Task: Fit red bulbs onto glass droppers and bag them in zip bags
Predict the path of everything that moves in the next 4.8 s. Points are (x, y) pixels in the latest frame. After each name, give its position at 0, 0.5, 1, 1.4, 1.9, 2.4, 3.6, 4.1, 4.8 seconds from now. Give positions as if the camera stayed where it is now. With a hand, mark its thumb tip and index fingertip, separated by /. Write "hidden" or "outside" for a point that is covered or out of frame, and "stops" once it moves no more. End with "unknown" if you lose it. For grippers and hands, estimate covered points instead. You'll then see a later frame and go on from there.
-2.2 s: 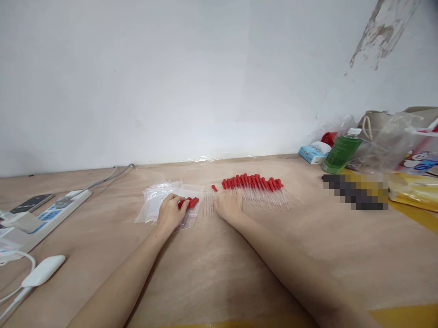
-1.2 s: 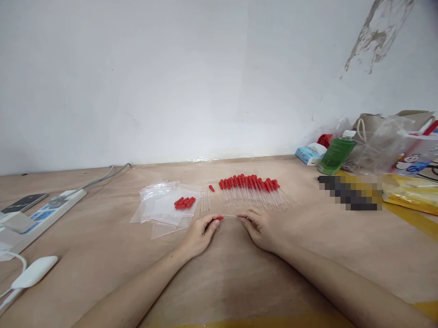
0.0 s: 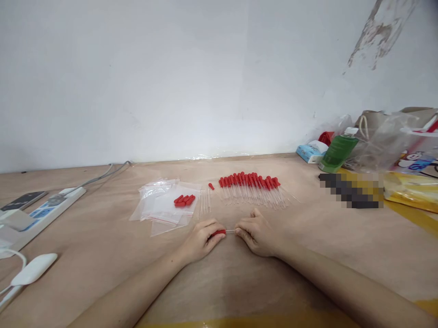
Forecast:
red rubber bulb: (220, 232) (228, 195) (223, 190) (214, 186) stops
glass dropper tube: (232, 231) (236, 206) (225, 200) (218, 196) stops
red rubber bulb: hidden hidden hidden hidden (179, 204) (185, 202) (211, 214) (210, 216) (214, 226)
glass dropper tube: hidden hidden hidden hidden (207, 204) (242, 194) (228, 211) (227, 216) (228, 224)
left hand: (224, 232)/(228, 235) (190, 198)/(188, 192) (185, 200)/(186, 199) (186, 200)/(184, 199) (184, 201)/(184, 199) (185, 201)/(189, 201) (212, 216)/(213, 215) (215, 218)/(217, 216) (220, 228)/(222, 229)
right hand: (238, 229)/(240, 238) (236, 208)/(240, 217) (220, 189)/(225, 197) (212, 194)/(217, 200) (209, 198)/(213, 204) (246, 199)/(248, 201) (238, 216)/(233, 213) (235, 221)/(230, 219) (238, 224)/(233, 226)

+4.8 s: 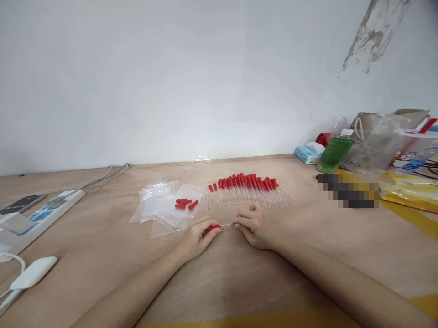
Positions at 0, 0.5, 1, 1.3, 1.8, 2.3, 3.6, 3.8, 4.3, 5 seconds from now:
red rubber bulb: (214, 227) (218, 229) (218, 181) (217, 184) (218, 184) hidden hidden hidden hidden hidden
glass dropper tube: (228, 225) (228, 228) (224, 191) hidden hidden hidden hidden hidden hidden hidden
red rubber bulb: (193, 205) (193, 205) (193, 205) (191, 204) (190, 204) (200, 213) (216, 232) (216, 234) (224, 204) (212, 187)
glass dropper tube: hidden hidden hidden hidden (202, 207) (221, 215) (229, 228) (230, 230) (233, 216) (216, 196)
left hand: (220, 229)/(222, 230) (221, 230)/(223, 228) (194, 208)/(194, 204) (193, 208)/(193, 202) (189, 207)/(188, 204) (201, 211)/(204, 207) (223, 232)/(226, 234) (223, 233)/(226, 236) (199, 209)/(201, 204) (186, 201)/(188, 198)
right hand: (238, 224)/(232, 227) (236, 229)/(237, 235) (222, 192)/(227, 201) (218, 192)/(224, 200) (199, 210)/(204, 209) (227, 216)/(227, 219) (237, 226)/(233, 230) (235, 228)/(235, 234) (237, 221)/(235, 226) (214, 193)/(218, 198)

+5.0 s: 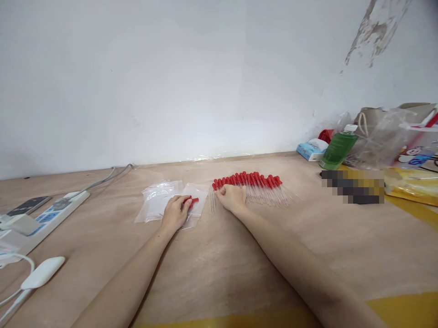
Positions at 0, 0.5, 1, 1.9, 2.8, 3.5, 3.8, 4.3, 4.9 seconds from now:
red rubber bulb: (187, 202) (189, 204) (200, 201) (221, 217) (225, 231) (239, 189) (233, 181) hidden hidden
glass dropper tube: hidden (212, 204) (220, 193) (234, 219) (238, 229) (246, 199) hidden hidden hidden
left hand: (190, 200)/(192, 198) (195, 205)/(195, 206) (202, 203)/(203, 200) (225, 221)/(225, 214) (232, 233)/(233, 235) (199, 207)/(200, 201) (197, 206)/(198, 203) (197, 206)/(197, 203) (198, 206)/(202, 203)
right hand: (217, 191)/(222, 197) (212, 199)/(217, 203) (223, 196)/(225, 202) (244, 224)/(235, 222) (246, 228)/(241, 232) (247, 201)/(246, 205) (234, 185)/(235, 192) (211, 201)/(218, 205) (220, 205)/(223, 209)

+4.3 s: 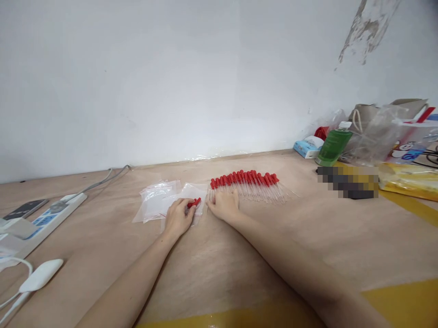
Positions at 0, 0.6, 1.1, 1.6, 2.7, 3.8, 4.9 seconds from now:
red rubber bulb: (194, 203) (197, 201) (222, 228) (221, 222) (221, 235) (232, 180) hidden
glass dropper tube: (209, 203) (215, 199) (240, 222) (235, 220) (235, 231) hidden hidden
red rubber bulb: (193, 203) (193, 203) (193, 203) (193, 203) (193, 203) (193, 203) (214, 216)
left hand: (194, 205)/(195, 202) (196, 205)/(199, 202) (226, 229)/(227, 223) (223, 222)/(224, 222) (230, 235)/(231, 238) (195, 206)/(196, 201) (217, 217)/(217, 215)
right hand: (208, 200)/(215, 204) (217, 204)/(220, 207) (249, 225)/(252, 218) (243, 220)/(245, 223) (241, 228)/(245, 237) (228, 184)/(233, 192) (241, 210)/(237, 207)

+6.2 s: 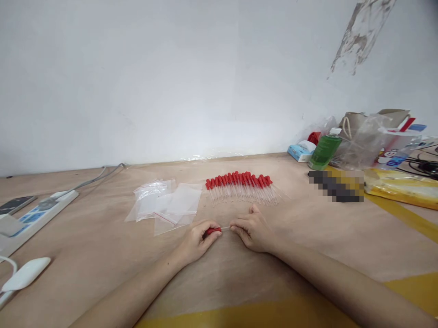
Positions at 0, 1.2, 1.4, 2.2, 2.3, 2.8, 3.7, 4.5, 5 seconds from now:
red rubber bulb: (214, 231) (225, 174) (217, 177) hidden hidden hidden hidden hidden hidden
glass dropper tube: (227, 228) (230, 186) (221, 186) hidden hidden hidden hidden hidden hidden
clear zip bag: (157, 206) (157, 206) (157, 206) (158, 205) (160, 206) (240, 219) (233, 217) stops
left hand: (220, 232)/(221, 233) (216, 226)/(222, 220) (216, 226)/(222, 220) (184, 205)/(181, 200) (183, 206)/(182, 204) (228, 223)/(232, 213) (215, 238)/(223, 229) (211, 235)/(216, 236) (210, 179)/(207, 181)
right hand: (236, 226)/(232, 231) (230, 184)/(230, 189) (219, 185)/(221, 191) (250, 208)/(257, 216) (253, 207)/(260, 216) (261, 200)/(262, 203) (246, 239)/(233, 225) (248, 225)/(242, 212) (249, 225)/(241, 215)

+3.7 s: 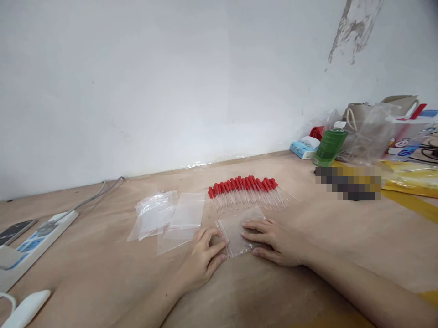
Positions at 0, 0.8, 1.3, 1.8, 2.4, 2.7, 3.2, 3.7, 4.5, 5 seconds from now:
glass dropper with red bulb: (211, 198) (211, 198) (213, 197) (201, 198) (202, 233) (193, 230) (230, 238) (234, 237) stops
left hand: (223, 254)/(231, 243) (218, 252)/(224, 251) (212, 186)/(210, 188) (192, 184)/(194, 186) (192, 225)/(187, 222) (184, 225)/(180, 222) (223, 243)/(219, 236) (222, 240)/(222, 237) (222, 245)/(223, 241) (211, 201)/(209, 198)
right hand: (257, 253)/(242, 237) (258, 235)/(249, 220) (258, 235)/(248, 224) (257, 235)/(248, 224) (257, 236)/(248, 225) (257, 236)/(248, 225) (255, 236)/(246, 225) (259, 240)/(250, 226) (260, 248)/(249, 224) (260, 248)/(248, 225)

